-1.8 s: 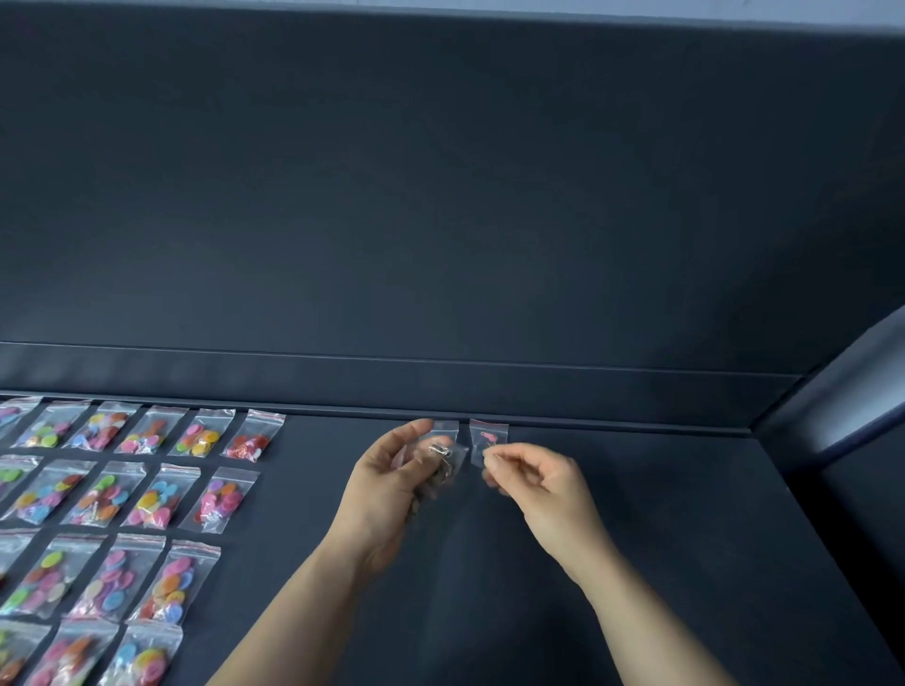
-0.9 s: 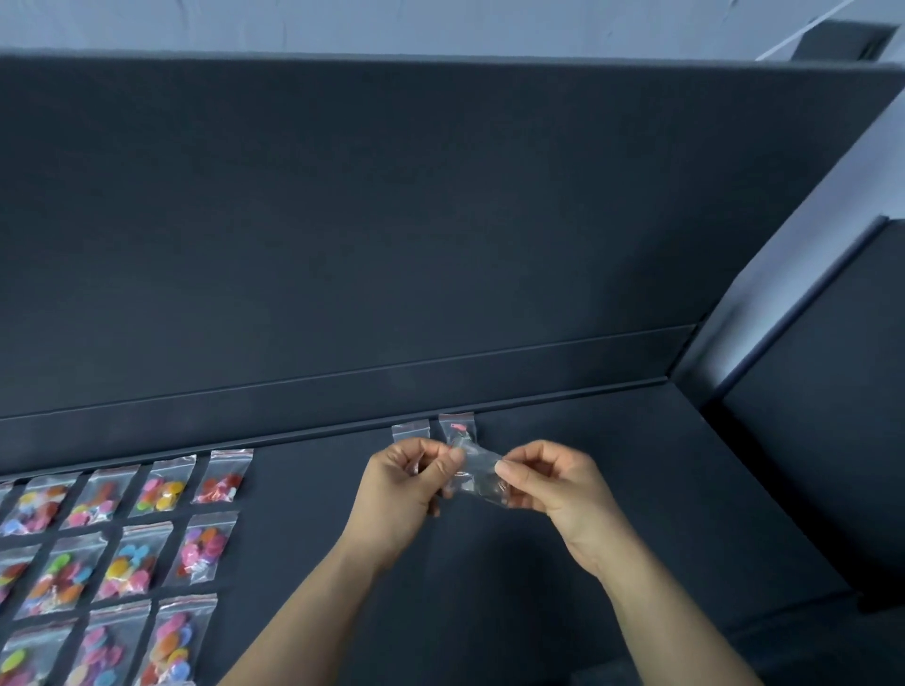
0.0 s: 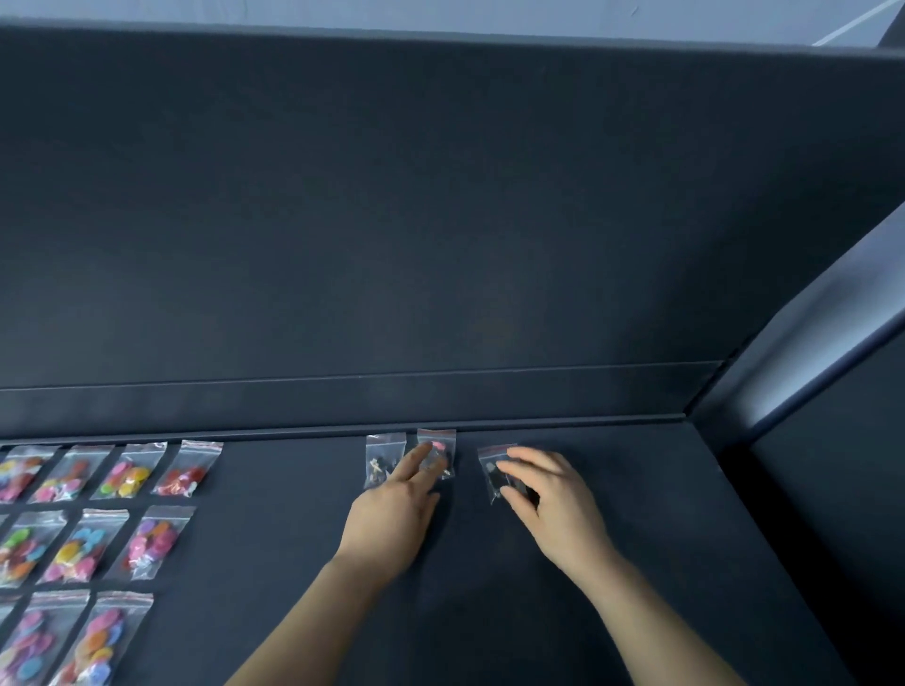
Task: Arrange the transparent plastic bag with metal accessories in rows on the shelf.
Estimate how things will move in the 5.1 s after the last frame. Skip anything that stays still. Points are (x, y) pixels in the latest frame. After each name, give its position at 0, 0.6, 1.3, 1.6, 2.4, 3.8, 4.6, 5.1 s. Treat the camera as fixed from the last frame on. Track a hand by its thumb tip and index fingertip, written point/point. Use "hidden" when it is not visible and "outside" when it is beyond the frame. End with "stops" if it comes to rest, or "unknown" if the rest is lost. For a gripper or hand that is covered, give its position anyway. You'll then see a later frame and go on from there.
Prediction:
small clear zip bag with dark brass metal accessories: (499, 471) (487, 455) stops
small clear zip bag with dark metal accessories: hidden hidden (438, 462) (490, 455) (538, 450) hidden hidden hidden
left hand: (432, 484)/(446, 445) (435, 483)/(452, 459) (436, 451)/(443, 429) (489, 472)/(477, 448) (488, 482)/(492, 466) outside unknown
right hand: (505, 491)/(500, 470) (489, 472)/(483, 453) (479, 472)/(474, 468) (503, 455)/(497, 459) (549, 440)/(551, 419) (179, 588)/(157, 591) outside outside

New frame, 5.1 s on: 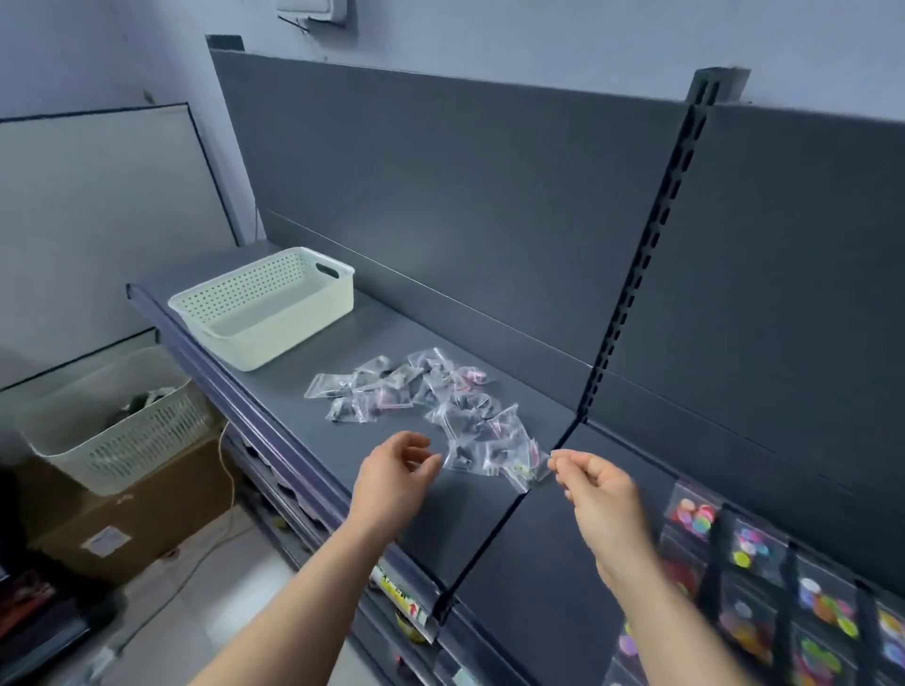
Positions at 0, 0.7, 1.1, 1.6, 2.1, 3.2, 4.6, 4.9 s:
small clear zip bag with yellow-green metal accessories: (526, 465) (511, 460) (521, 461) (514, 452) (722, 665) hidden hidden hidden
left hand: (440, 453)/(429, 445) (420, 397)/(433, 394) (463, 419)/(463, 424) (450, 392)/(444, 398) (614, 520)/(625, 505) unknown
right hand: (561, 459)/(549, 455) (518, 440)/(521, 447) (556, 448)/(545, 437) (532, 447)/(537, 457) (760, 660)/(767, 651) unknown

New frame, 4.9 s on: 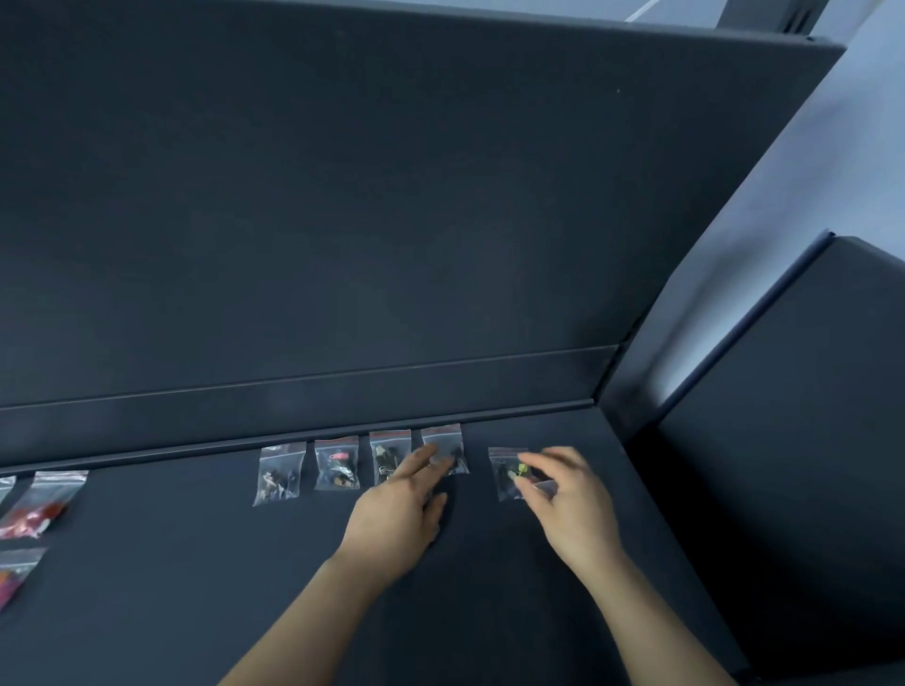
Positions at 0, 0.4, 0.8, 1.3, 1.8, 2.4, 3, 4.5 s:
small clear zip bag with yellow-green metal accessories: (513, 472) (493, 446) stops
small clear zip bag with dark metal accessories: hidden hidden hidden (514, 452) (525, 453) (534, 438) (535, 436) (509, 450)
small clear zip bag with silver metal accessories: hidden hidden hidden (475, 516) (474, 512) hidden hidden (244, 559)
left hand: (439, 486)/(452, 445) (442, 482)/(454, 443) (440, 486)/(452, 448) (498, 468)/(493, 478) (506, 474)/(494, 460) (497, 483)/(503, 438) (499, 488)/(504, 447) (220, 580)/(222, 568)
right hand: (520, 478)/(519, 456) (490, 451)/(486, 435) (496, 443)/(498, 424) (517, 446)/(515, 444) (533, 458)/(537, 456) (541, 427)/(542, 402) (538, 445)/(533, 421) (274, 543)/(271, 547)

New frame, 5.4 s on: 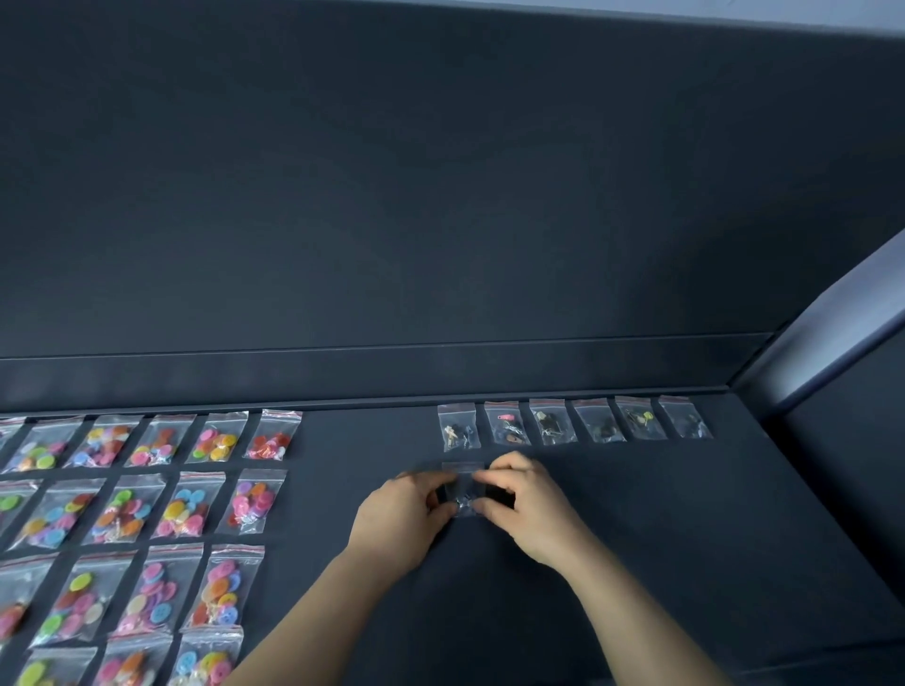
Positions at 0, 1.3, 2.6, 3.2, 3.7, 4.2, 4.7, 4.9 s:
small clear zip bag with metal accessories: hidden (506, 465) (524, 478) stops
left hand: (456, 492)/(464, 460) (493, 474)/(494, 484) (456, 468)/(455, 457) outside unknown
right hand: (469, 494)/(469, 464) (536, 450)/(532, 457) (544, 460)/(541, 442) (238, 516)/(222, 518) outside outside outside outside

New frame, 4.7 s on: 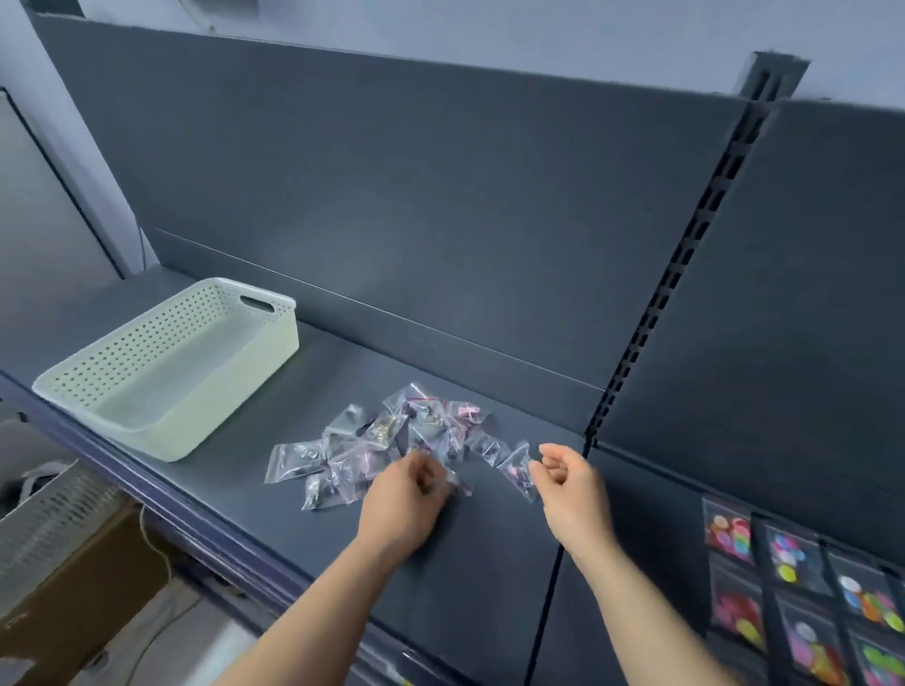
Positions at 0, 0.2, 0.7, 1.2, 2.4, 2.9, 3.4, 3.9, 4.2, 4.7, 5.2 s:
small clear zip bag with metal accessories: (488, 448) (488, 448) (490, 447) (527, 461) hidden hidden outside outside outside outside outside
small clear zip bag with pinkish metal accessories: (520, 471) (515, 466) (520, 479) (526, 494) hidden hidden hidden hidden hidden outside outside
small clear zip bag with metal accessories: (450, 481) (415, 474) (432, 440) (418, 433) hidden hidden hidden hidden hidden hidden hidden
left hand: (442, 483)/(439, 483) (410, 481)/(415, 472) (439, 451)/(430, 427) (433, 415)/(424, 426) unknown
right hand: (530, 465)/(537, 450) (511, 472)/(521, 449) (482, 454)/(491, 432) (534, 463)/(517, 473) unknown

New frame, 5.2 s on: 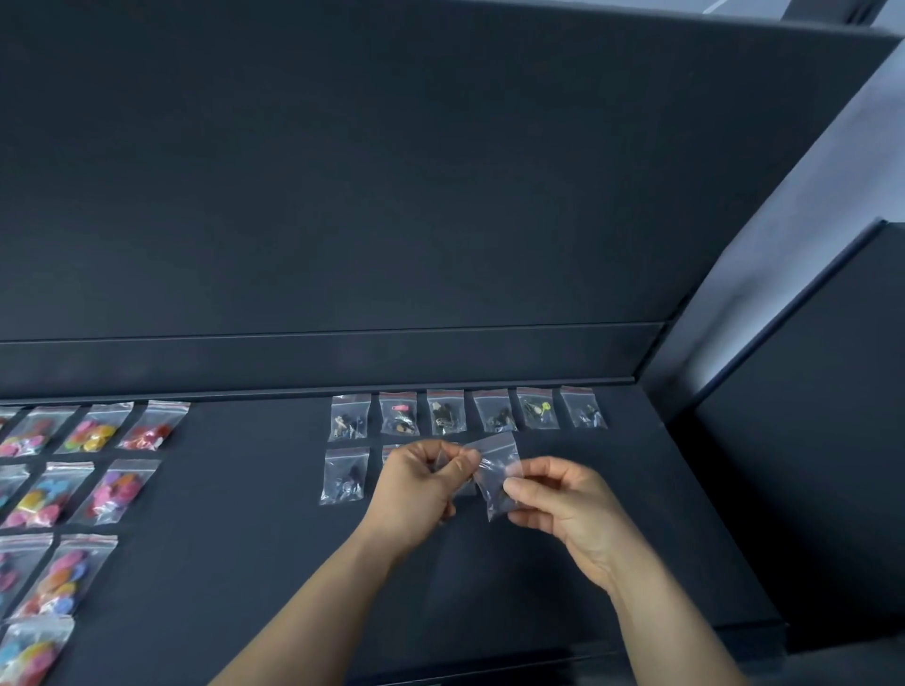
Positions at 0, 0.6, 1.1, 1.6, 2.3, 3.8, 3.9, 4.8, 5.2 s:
small clear zip bag with pinkish metal accessories: (496, 474) (504, 468) (506, 466) (519, 468) (519, 468) (519, 468) (519, 468) (519, 468) hidden
small clear zip bag with metal accessories: hidden hidden hidden (434, 493) (521, 469) (551, 458) (551, 458) hidden hidden
small clear zip bag with silver metal accessories: hidden hidden hidden hidden (456, 527) hidden hidden (560, 445) (585, 455)
left hand: (475, 451)/(470, 473) (463, 466)/(463, 452) (453, 473)/(460, 457) (446, 448)/(453, 440) (508, 464)/(498, 461) (505, 467)/(512, 452) (507, 471)/(510, 453) (541, 454)/(537, 431) (555, 461)/(556, 451)
right hand: (503, 491)/(505, 479) (518, 474)/(524, 467) (506, 473)/(505, 450) (514, 454)/(508, 449) (543, 454)/(538, 462) (554, 468)/(555, 451) (554, 468)/(556, 449) (573, 452)/(573, 454) (610, 443)/(605, 444)

